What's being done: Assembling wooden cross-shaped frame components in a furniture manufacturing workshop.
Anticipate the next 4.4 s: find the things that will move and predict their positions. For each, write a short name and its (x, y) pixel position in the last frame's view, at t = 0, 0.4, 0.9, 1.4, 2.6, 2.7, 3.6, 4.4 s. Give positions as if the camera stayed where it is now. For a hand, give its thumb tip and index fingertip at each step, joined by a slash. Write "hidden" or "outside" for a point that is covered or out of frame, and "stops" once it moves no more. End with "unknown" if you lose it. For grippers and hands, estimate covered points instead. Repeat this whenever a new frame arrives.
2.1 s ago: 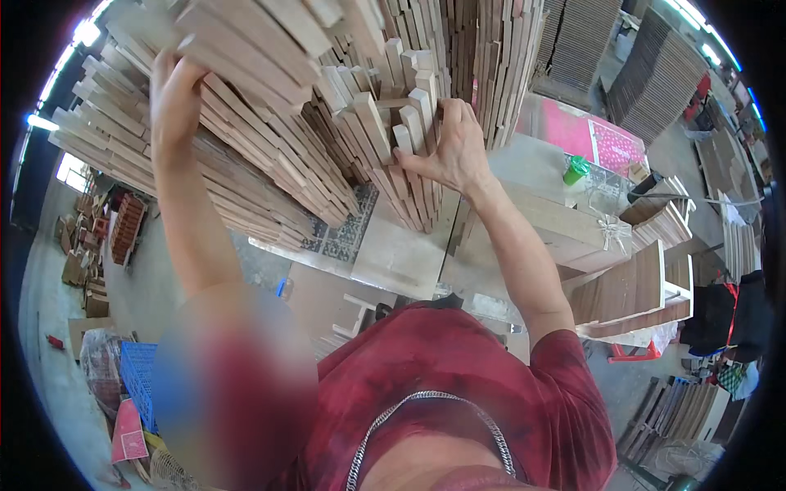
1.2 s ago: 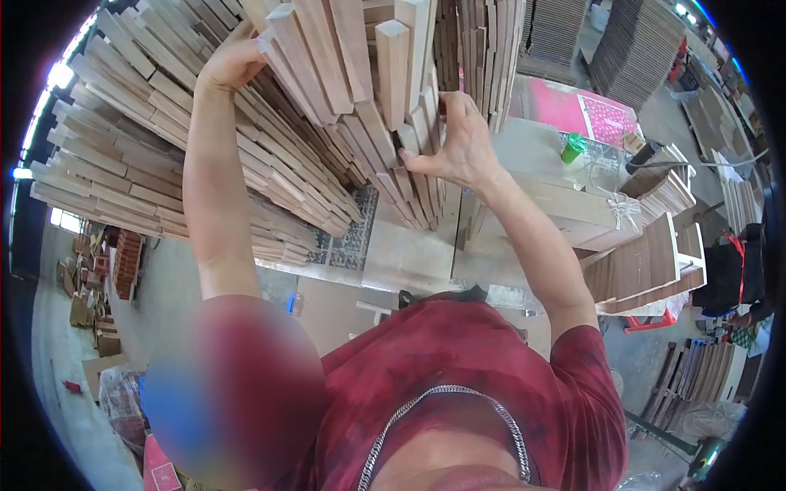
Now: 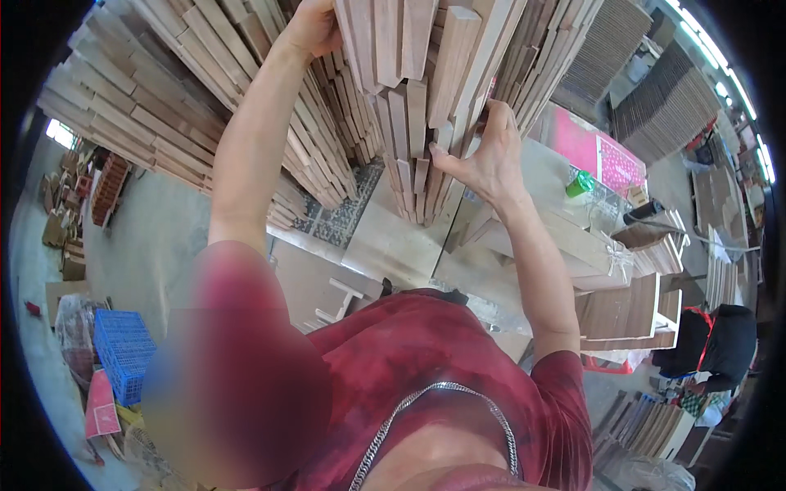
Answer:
bunch of nested wooden cross frames: (424, 43) (436, 29) (445, 32) (414, 43) (412, 38) (411, 40) (416, 35) (410, 28)
left hand: outside outside outside (341, 6)/(374, 9) (325, 31)/(378, 15) (325, 31)/(375, 17) (327, 25)/(363, 25) (405, 76)/(354, 12)
right hand: (439, 150)/(483, 109) (446, 139)/(489, 106) (448, 141)/(488, 115) (445, 143)/(488, 105) (442, 142)/(484, 107) (442, 146)/(486, 105) (430, 144)/(502, 69) (431, 131)/(505, 51)

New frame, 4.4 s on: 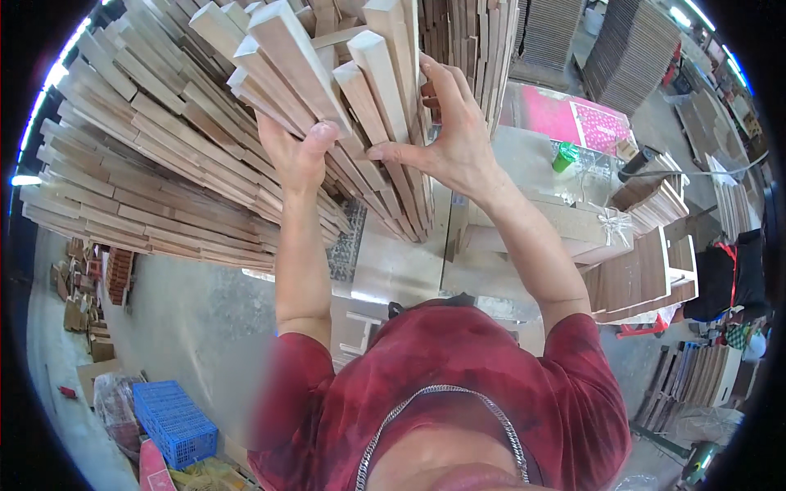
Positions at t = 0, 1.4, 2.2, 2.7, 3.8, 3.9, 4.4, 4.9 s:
bunch of nested wooden cross frames: (325, 71) (325, 69) (346, 76) (365, 70) (275, 98) (277, 102) (285, 93) (274, 102)
left hand: (330, 123)/(278, 70) (235, 55)/(275, 22) (277, 52)/(314, 33) (263, 87)/(316, 59) (306, 163)/(298, 115) (301, 162)/(296, 118) (320, 187)/(239, 138) (356, 131)/(241, 111)
right hand: (375, 163)/(427, 58) (366, 150)/(427, 41) (357, 154)/(428, 32) (368, 147)/(408, 64) (374, 227)/(414, 148) (381, 226)/(426, 145) (375, 214)/(419, 141) (371, 168)/(395, 101)

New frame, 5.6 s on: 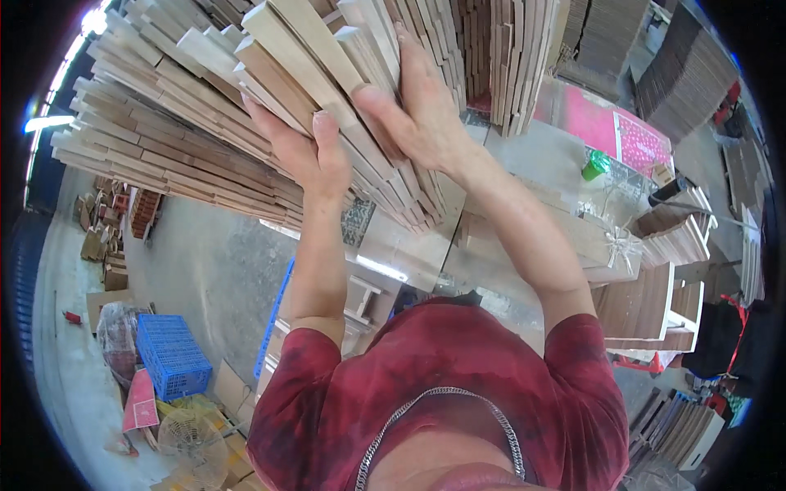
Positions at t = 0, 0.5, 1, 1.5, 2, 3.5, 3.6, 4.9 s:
bunch of nested wooden cross frames: (301, 68) (315, 52) (324, 67) stops
H-shaped wooden frame piece: hidden hidden hidden hidden hidden (700, 359) (688, 361) (475, 365)
left hand: (328, 108)/(245, 90) (348, 126)/(269, 105) (369, 135)/(258, 114) (348, 134)/(312, 97) (310, 151)/(312, 116) (427, 285)/(428, 284) (436, 287)/(436, 287) (367, 290)/(365, 291)
right hand: (350, 107)/(401, 32) (380, 101)/(416, 44) (422, 64)/(424, 38) (440, 74)/(434, 71) (406, 86)/(410, 73) (656, 370)/(672, 361) (636, 383)/(654, 368) (488, 382)/(488, 385)

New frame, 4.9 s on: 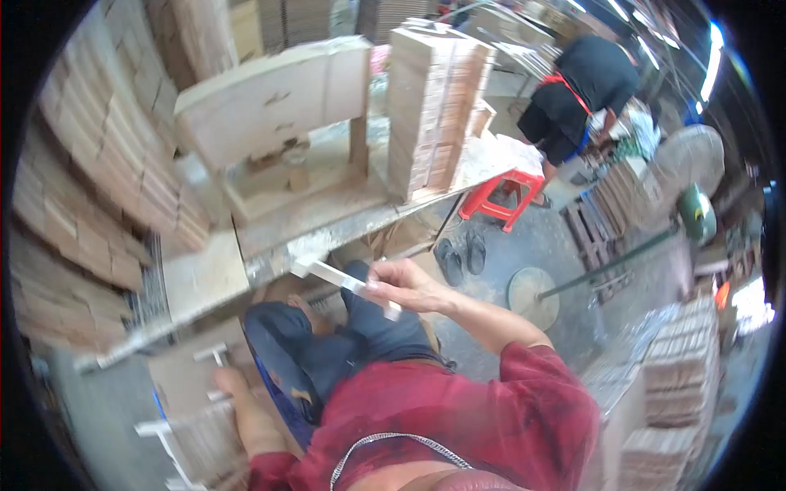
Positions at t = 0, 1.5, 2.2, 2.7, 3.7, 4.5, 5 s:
H-shaped wooden frame piece: (344, 282) (341, 261) (284, 251) (313, 247) (302, 227) (314, 159) (312, 158)
H-shaped wooden frame piece: (221, 372) (345, 263) (291, 252) (319, 247) (306, 227) (310, 159) (309, 159)
left hand: (239, 354)/(239, 358) (343, 284)/(347, 280) (295, 270)/(300, 272) (307, 265)/(313, 266) (300, 240)/(306, 245) (308, 166)/(298, 171) (309, 164)/(295, 172)
right hand: (377, 286)/(385, 295) (365, 277)/(361, 272) (315, 263)/(316, 265) (335, 259)/(335, 265) (330, 231)/(326, 241) (332, 170)/(345, 167) (329, 168)/(346, 164)

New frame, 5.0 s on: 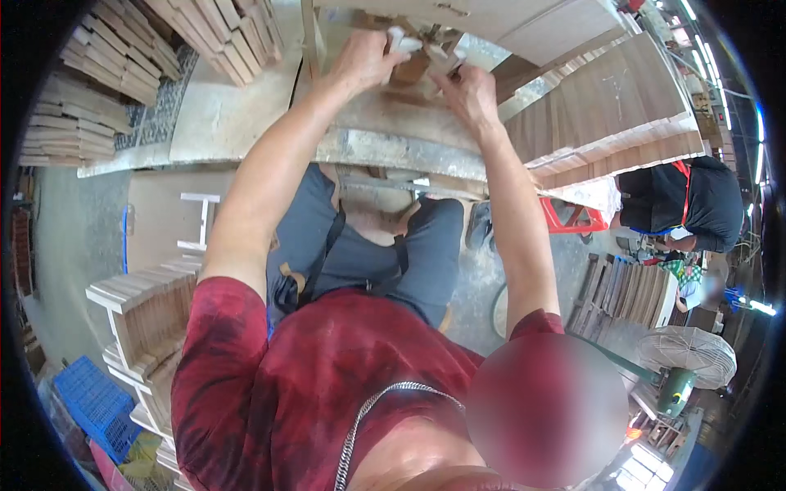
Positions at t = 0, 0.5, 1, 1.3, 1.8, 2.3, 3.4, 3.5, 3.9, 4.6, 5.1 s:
H-shaped wooden frame piece: (426, 56) (414, 61) (353, 117) (262, 150) (233, 112) stops
H-shaped wooden frame piece: (421, 54) (410, 59) (345, 117) (257, 151) (229, 112) stops
H-shaped wooden frame piece: (203, 221) (203, 221) (203, 221) (203, 221) (206, 209) (211, 212) (445, 242) (443, 247) (413, 210) (397, 202) (389, 178)
H-shaped wooden frame piece: hidden hidden hidden hidden hidden (707, 154) (406, 224) (414, 210) (413, 201) (396, 197) (389, 175)
left hand: (411, 55)/(385, 53) (395, 61)/(375, 57) (324, 101)/(321, 107) (216, 151)/(235, 156) (216, 218)/(210, 219) (207, 220)/(204, 221) (412, 274)/(409, 248) (415, 268)/(412, 241) (408, 225)/(402, 224) (394, 211)/(393, 203) (382, 184)/(385, 173)
right hand: (432, 74)/(451, 80) (426, 78)/(439, 81) (428, 152)/(411, 125) (308, 153)/(293, 138) (280, 118)/(286, 78) (699, 168)/(709, 148) (435, 236)/(434, 213) (433, 238)/(432, 216) (419, 230)/(418, 206) (399, 210)/(396, 209) (415, 177)/(395, 185)

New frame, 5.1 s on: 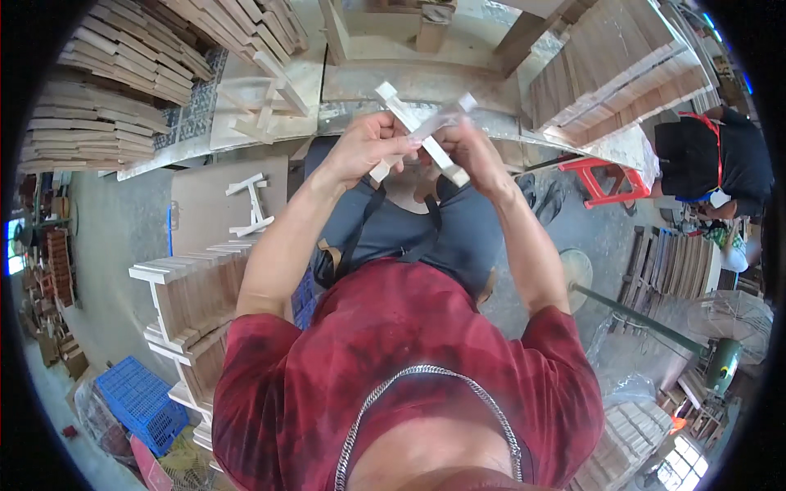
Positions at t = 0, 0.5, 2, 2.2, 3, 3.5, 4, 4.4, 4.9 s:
H-shaped wooden frame piece: (420, 135) (420, 100) (437, 29) (403, 64) (279, 100) (285, 93) (270, 101) stops
H-shaped wooden frame piece: (420, 133) (423, 98) (444, 32) (415, 62) (288, 95) (293, 90) (272, 100) stops
H-shaped wooden frame piece: hidden hidden hidden hidden hidden hidden (699, 54) (651, 19) (562, 115)
left hand: (414, 140)/(416, 132) (400, 106)/(406, 108) (413, 37)/(398, 34) (376, 56)/(377, 71) (275, 131)/(264, 121) (283, 116)/(269, 119) (243, 186)/(224, 187) (266, 225)/(251, 223) (264, 207)/(261, 208)
right hand: (444, 131)/(427, 143) (444, 143)/(454, 131) (458, 67)/(465, 66) (486, 94)/(461, 73) (303, 80)/(312, 74) (308, 107)/(321, 86) (699, 76)/(704, 58) (684, 61)/(686, 45) (548, 163)/(555, 139)

